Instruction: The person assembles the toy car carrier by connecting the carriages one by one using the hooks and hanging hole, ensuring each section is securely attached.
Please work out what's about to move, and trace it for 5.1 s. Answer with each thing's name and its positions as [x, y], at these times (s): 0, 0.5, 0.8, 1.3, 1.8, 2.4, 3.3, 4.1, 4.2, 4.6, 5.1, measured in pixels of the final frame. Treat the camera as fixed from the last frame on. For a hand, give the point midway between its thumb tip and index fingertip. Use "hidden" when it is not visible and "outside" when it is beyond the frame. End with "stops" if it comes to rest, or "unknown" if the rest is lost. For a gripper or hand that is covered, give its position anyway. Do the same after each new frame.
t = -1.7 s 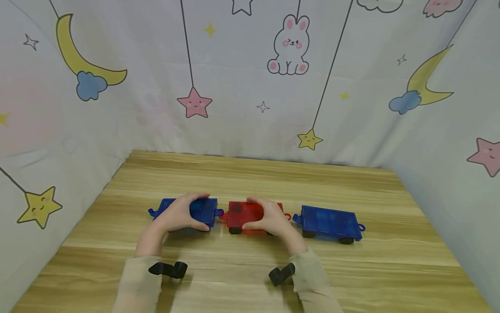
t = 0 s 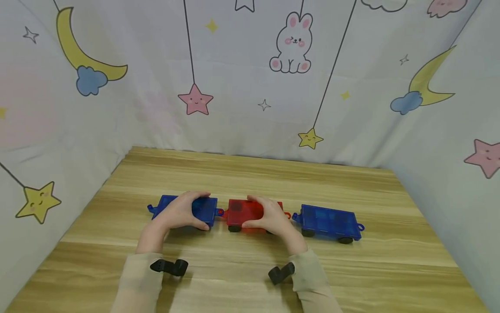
left hand: [207, 209] [208, 209] [208, 208] [230, 198] [255, 200] [264, 209] stops
right hand: [241, 208] [241, 208] [246, 207] [276, 200] [305, 204] [310, 212] [309, 213] unknown

